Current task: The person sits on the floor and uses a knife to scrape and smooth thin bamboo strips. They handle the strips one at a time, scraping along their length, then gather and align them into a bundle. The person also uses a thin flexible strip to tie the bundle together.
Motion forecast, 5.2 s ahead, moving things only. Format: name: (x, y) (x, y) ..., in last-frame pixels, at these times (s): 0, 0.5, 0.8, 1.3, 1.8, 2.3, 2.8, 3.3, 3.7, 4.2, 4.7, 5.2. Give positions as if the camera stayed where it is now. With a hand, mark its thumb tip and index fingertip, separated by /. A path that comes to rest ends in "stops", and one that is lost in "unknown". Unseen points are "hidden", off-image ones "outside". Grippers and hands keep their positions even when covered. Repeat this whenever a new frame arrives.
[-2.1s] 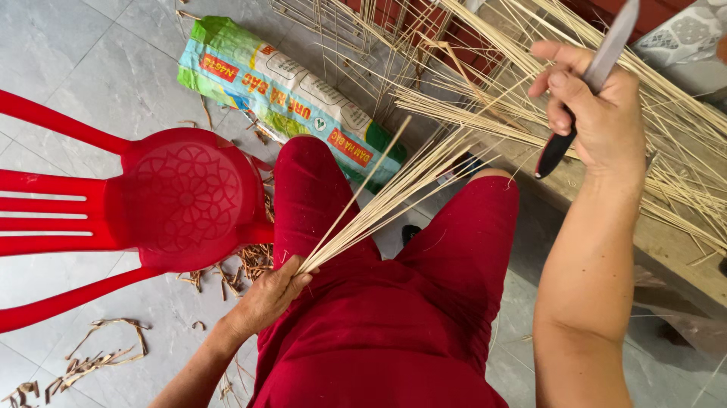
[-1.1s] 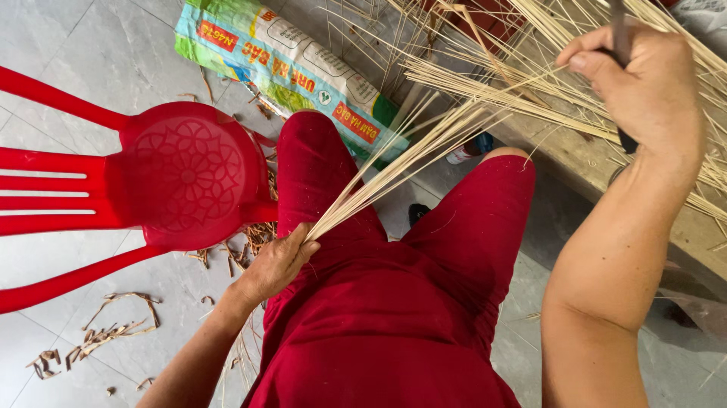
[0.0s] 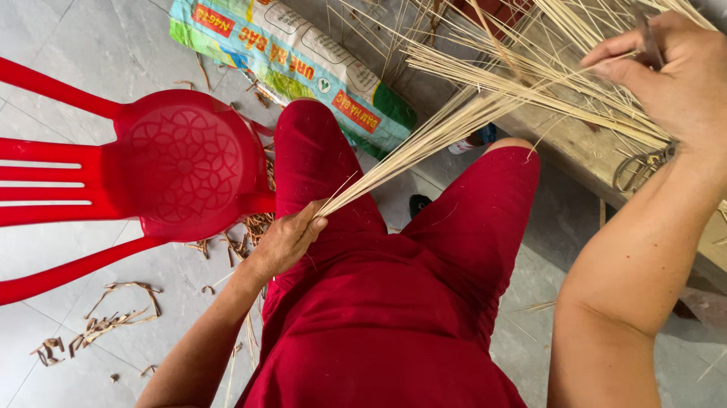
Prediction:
black-handled knife: (652, 57) (635, 77) (638, 81) (626, 85) (620, 80) (634, 78) (550, 99) (473, 118) (631, 107) (437, 159) (457, 187) (623, 128)
bundle of thin bamboo strips: (366, 184) (366, 180) (364, 177) (366, 182) (365, 177) (366, 163) (392, 151) (381, 154) (365, 159) (384, 171) (397, 150) (401, 171)
left hand: (323, 219)/(326, 200) (324, 217)/(328, 195) (321, 216)/(326, 191) (325, 214)/(332, 189) (325, 211)/(329, 196) (327, 199)/(326, 191) (360, 182)/(361, 169) (345, 192)/(347, 175) (334, 195)/(344, 199) (347, 203)/(358, 206) (363, 178)/(368, 187) (364, 198)/(368, 207)
right hand: (604, 61)/(603, 58) (582, 81)/(583, 70) (585, 82)/(585, 69) (576, 89)/(579, 82) (567, 87)/(570, 77) (590, 79)/(598, 51) (403, 144)/(404, 114) (439, 116)/(440, 117) (599, 70)/(598, 66) (409, 146)/(403, 147) (443, 167)/(425, 166) (603, 105)/(587, 97)

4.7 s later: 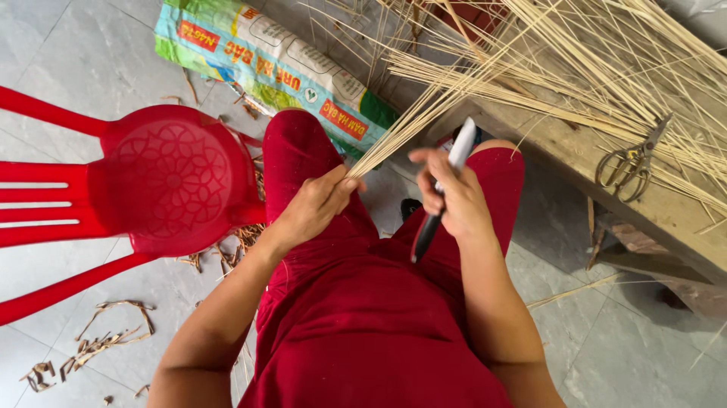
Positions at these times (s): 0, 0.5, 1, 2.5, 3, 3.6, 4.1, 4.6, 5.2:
black-handled knife: (445, 184) (601, 118) (619, 98) (523, 146) (451, 160) (583, 139) (592, 127) (472, 197) (678, 134)
bundle of thin bamboo strips: (384, 150) (389, 171) (393, 179) (370, 152) (398, 182) (323, 161) (327, 150) (321, 117) (296, 115)
left hand: (352, 179)/(358, 188) (354, 199)/(359, 208) (362, 199)/(368, 207) (351, 179)/(352, 189) (362, 210)/(370, 205) (308, 190)/(315, 206) (310, 184)/(319, 199) (334, 142)/(346, 144) (305, 133)/(316, 142)
right hand: (430, 165)/(413, 164) (580, 96)/(565, 90) (586, 72)/(584, 73) (489, 145)/(482, 128) (420, 162)/(415, 167) (575, 114)/(571, 116) (576, 112)/(575, 113) (453, 200)/(446, 200) (661, 145)/(657, 141)

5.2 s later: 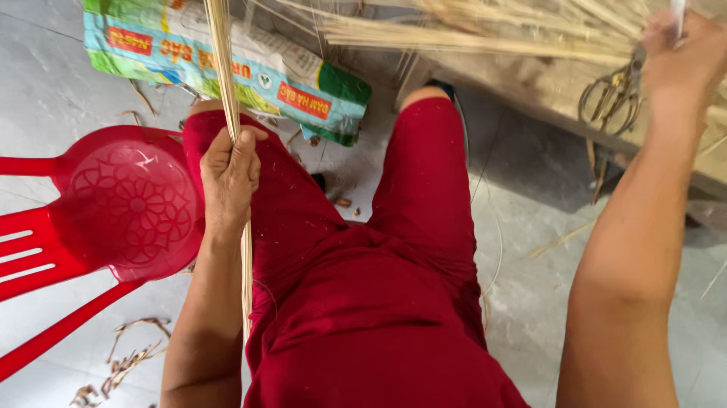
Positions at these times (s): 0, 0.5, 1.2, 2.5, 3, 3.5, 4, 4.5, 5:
black-handled knife: (677, 25) (510, 144) (469, 134) (372, 174) (325, 230) (326, 231) (523, 76) (517, 48) (517, 48)
bundle of thin bamboo strips: (231, 113) (254, 105) (243, 74) (317, 103) (320, 151) (320, 155) (269, 137) (276, 130) (288, 127)
metal scissors: (619, 88) (619, 88) (619, 88) (619, 88) (619, 88) (619, 88) (619, 88) (619, 88) (604, 97)
thin flexible tying strip: (498, 232) (498, 232) (491, 124) (414, 124) (398, 177) (391, 180) (338, 122) (341, 115) (343, 120)
left hand: (246, 131)/(263, 137) (259, 116)/(276, 122) (251, 92)/(270, 102) (325, 135)/(328, 138) (336, 176)/(329, 174) (326, 186)/(322, 185) (282, 171)/(281, 167) (286, 163)/(286, 160) (300, 157)/(298, 153)
right hand: (657, 43)/(653, 39) (499, 132)/(491, 132) (463, 133)/(467, 129) (348, 182)/(347, 160) (317, 228)/(301, 211) (318, 231)/(300, 221) (499, 83)/(499, 73) (565, 84)/(582, 70) (599, 113)/(621, 102)

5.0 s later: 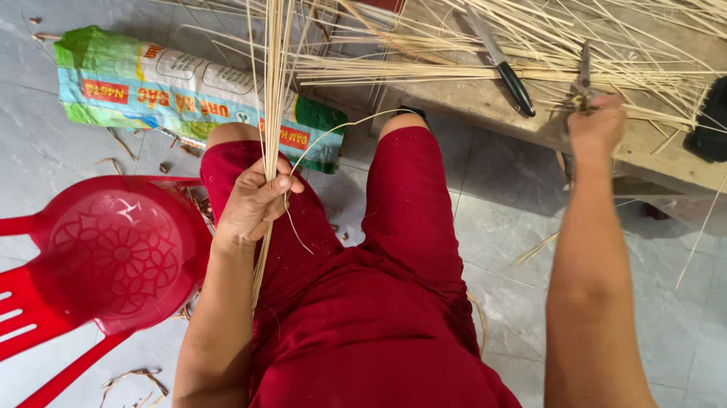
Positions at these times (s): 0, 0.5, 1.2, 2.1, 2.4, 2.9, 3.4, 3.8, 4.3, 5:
bundle of thin bamboo strips: (270, 147) (265, 148) (276, 152) (262, 156) (274, 156) (267, 150) (293, 156) (288, 153) (315, 163) (304, 150)
metal scissors: (583, 95) (607, 167) (395, 146) (570, 84) stops
thin flexible tying strip: (324, 134) (297, 143) (303, 160) (292, 156) (304, 157) (357, 162) (291, 150) (279, 163) (303, 177) (275, 174)
left hand: (285, 177)/(283, 173) (281, 164)/(281, 160) (291, 172)/(291, 166) (281, 171)/(282, 167) (297, 168)/(297, 163) (253, 166)/(281, 169) (285, 172)/(271, 144) (285, 167)/(280, 160) (311, 183)/(297, 173) (287, 170)/(298, 155)
right hand: (580, 111)/(600, 98) (589, 180)/(600, 158) (408, 147)/(387, 146) (504, 98)/(498, 90) (321, 168)/(312, 156) (336, 134)/(332, 136) (299, 158)/(291, 158) (306, 173)/(304, 165) (300, 150)/(301, 150) (314, 159)/(295, 149)

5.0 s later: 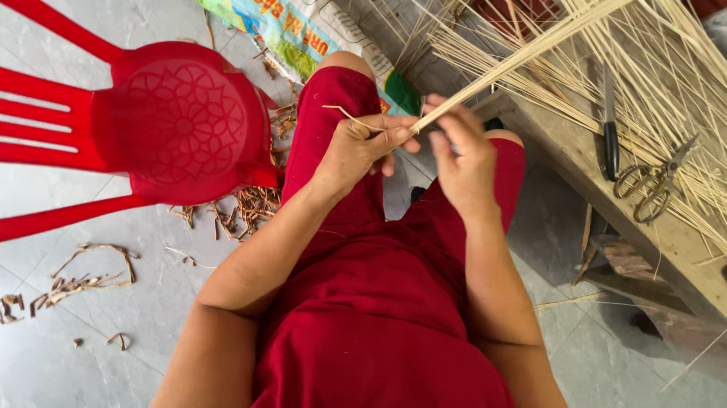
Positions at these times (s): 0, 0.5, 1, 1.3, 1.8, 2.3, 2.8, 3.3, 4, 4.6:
bundle of thin bamboo strips: (425, 121) (432, 124) (430, 125) (427, 134) (420, 136) (413, 127) (426, 130) (424, 123) (439, 142) (433, 132)
thin flexible tying strip: (392, 129) (409, 145) (410, 152) (409, 158) (412, 156) (410, 149) (430, 142) (424, 140) (433, 150) (428, 148)
left hand: (402, 131)/(414, 123) (407, 142)/(422, 105) (404, 152)/(418, 115) (411, 145)/(418, 145) (410, 149)/(411, 147) (407, 142)/(402, 141) (422, 143)/(418, 138) (416, 137)/(416, 127) (431, 155)/(441, 135) (423, 151)/(424, 142)
right hand: (439, 133)/(432, 115) (422, 143)/(410, 155) (411, 164)/(400, 152) (416, 163)/(406, 158) (421, 165)/(406, 169) (425, 160)/(430, 157) (446, 139)/(438, 148) (439, 136)/(431, 140) (445, 137)/(434, 142) (438, 149)/(425, 164)

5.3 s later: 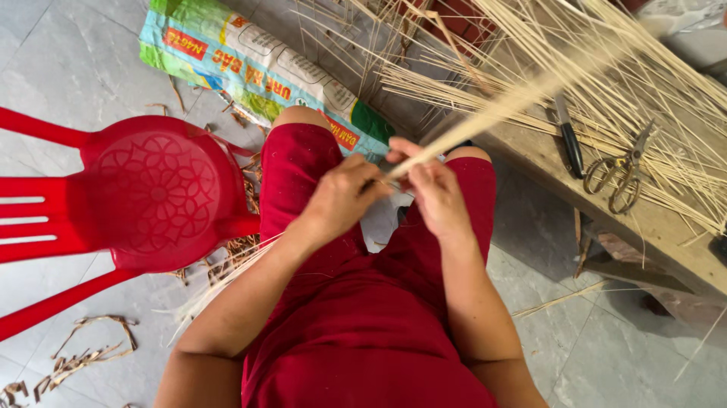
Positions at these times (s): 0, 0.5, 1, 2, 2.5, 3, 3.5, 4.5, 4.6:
black-handled knife: (566, 122) (566, 122) (566, 122) (566, 122) (566, 122) (566, 122) (566, 122) (594, 129) (590, 154)
bundle of thin bamboo strips: (407, 165) (368, 77) (558, 14) hidden hidden hidden hidden hidden hidden
left hand: (387, 186)/(379, 178) (253, 94)/(268, 91) unknown
right hand: (411, 167)/(399, 156) outside/(723, 120) (657, 65)/(636, 64) (401, 103)/(417, 81) (387, 131)/(394, 115) (405, 238)/(396, 231) (431, 213)/(445, 181) (611, 172)/(612, 165) (594, 186)/(595, 182)

